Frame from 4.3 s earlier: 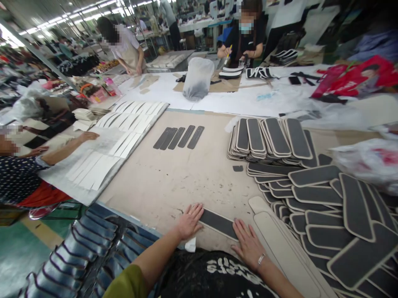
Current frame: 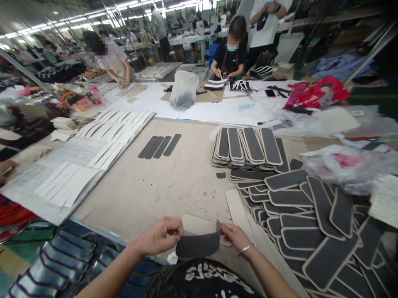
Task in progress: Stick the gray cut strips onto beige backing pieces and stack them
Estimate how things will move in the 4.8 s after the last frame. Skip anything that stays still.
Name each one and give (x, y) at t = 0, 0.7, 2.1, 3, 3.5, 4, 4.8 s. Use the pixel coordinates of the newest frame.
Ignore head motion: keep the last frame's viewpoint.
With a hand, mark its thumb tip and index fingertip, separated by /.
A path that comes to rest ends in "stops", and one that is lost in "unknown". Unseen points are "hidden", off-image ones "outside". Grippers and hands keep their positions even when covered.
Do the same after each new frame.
gray cut strip: (198, 244) (207, 233) (205, 229) (205, 230) (203, 231) (206, 229) (201, 224)
left hand: (180, 237)/(180, 243) (182, 219)/(181, 225) (184, 217)/(183, 221) (182, 217)/(180, 213) (210, 249)/(213, 228) (195, 231)/(198, 215) (195, 230)/(199, 214)
right hand: (221, 225)/(217, 226) (233, 236)/(235, 243) (229, 235)/(232, 241) (229, 234)/(233, 242) (228, 235)/(233, 243) (229, 233)/(233, 241) (206, 245)/(206, 222)

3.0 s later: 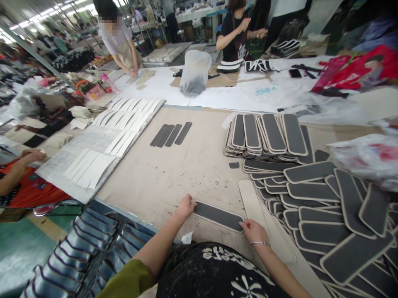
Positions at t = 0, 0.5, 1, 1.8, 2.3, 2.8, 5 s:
gray cut strip: (218, 217) (222, 216) (225, 219) (213, 215) (202, 206) (218, 212) hidden
beige backing piece: (218, 218) (218, 218) (221, 217) (214, 213) (200, 208) (218, 214) hidden
left hand: (194, 203)/(192, 200) (223, 234)/(226, 215) (207, 217)/(210, 202) (207, 216)/(211, 202) (214, 216)/(220, 206) (200, 219)/(202, 203) (176, 150)/(174, 149)
right hand: (241, 222)/(245, 229) (240, 222)/(244, 230) (241, 221)/(245, 228) (218, 230)/(218, 209) unknown

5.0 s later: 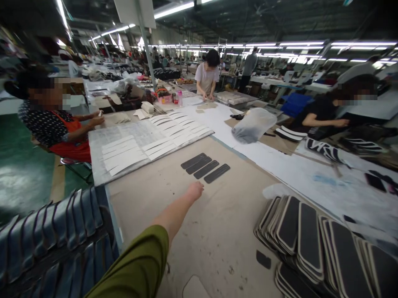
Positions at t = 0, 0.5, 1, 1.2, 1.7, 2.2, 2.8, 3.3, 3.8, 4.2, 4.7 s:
gray cut strip: (217, 173) (217, 171) (240, 227) outside outside outside outside outside outside outside outside
left hand: (204, 191)/(203, 187) (213, 185)/(211, 183) (215, 237)/(218, 242) outside outside outside/(193, 280) (193, 283)/(194, 274) (192, 281)/(194, 272) (192, 282)/(195, 271) (192, 282)/(195, 271) outside/(209, 297)

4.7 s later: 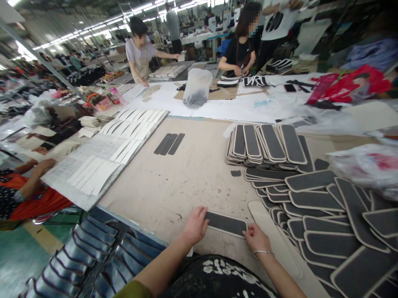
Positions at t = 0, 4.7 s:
gray cut strip: (226, 224) (364, 202)
gray cut strip: (177, 144) (188, 150)
beige backing piece: (226, 225) (364, 202)
left hand: (209, 222)/(209, 210) (178, 161)/(178, 162)

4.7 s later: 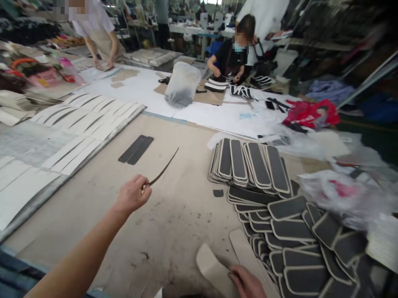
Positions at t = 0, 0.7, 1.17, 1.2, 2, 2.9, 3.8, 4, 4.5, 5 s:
gray cut strip: (164, 169) outside (205, 297) (204, 297) (202, 265) (201, 263) (201, 263) (201, 262) (200, 262) (194, 259)
beige backing piece: hidden (205, 278) (205, 278) (205, 278) (205, 278) (205, 278) (205, 278) (205, 277) (204, 278) (196, 275)
left hand: (148, 185)/(148, 185) outside outside outside (181, 245)/(178, 240) (178, 241)/(179, 228) (182, 230)/(179, 226) (181, 230)/(179, 225) (179, 237)/(179, 228) (178, 237)/(177, 227)

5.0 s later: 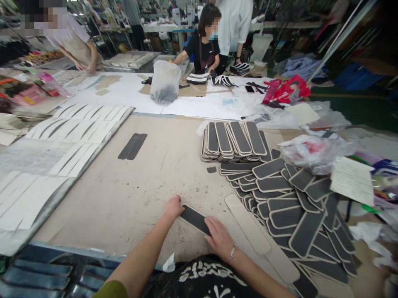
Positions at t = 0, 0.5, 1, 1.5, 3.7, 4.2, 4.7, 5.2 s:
gray cut strip: (198, 221) (202, 223) (207, 223) (208, 223) hidden hidden hidden hidden
gray cut strip: (137, 147) (137, 147) (137, 147) (137, 147) (137, 147) (136, 146) (136, 146) (182, 200)
beige backing piece: (198, 222) (202, 224) (208, 227) (212, 228) hidden hidden hidden hidden
beige backing piece: (248, 223) (248, 223) (248, 223) (248, 223) hidden hidden (198, 214) (201, 219)
left hand: (182, 209)/(180, 202) (183, 207)/(179, 202) (186, 210)/(183, 206) (191, 237)/(192, 220) (133, 185)/(134, 184) (136, 160)/(133, 161) (137, 156)/(134, 158) (165, 207)/(164, 211)
right hand: (208, 237)/(206, 221) (215, 245)/(214, 223) (228, 237)/(231, 220) (212, 247)/(209, 226) unknown

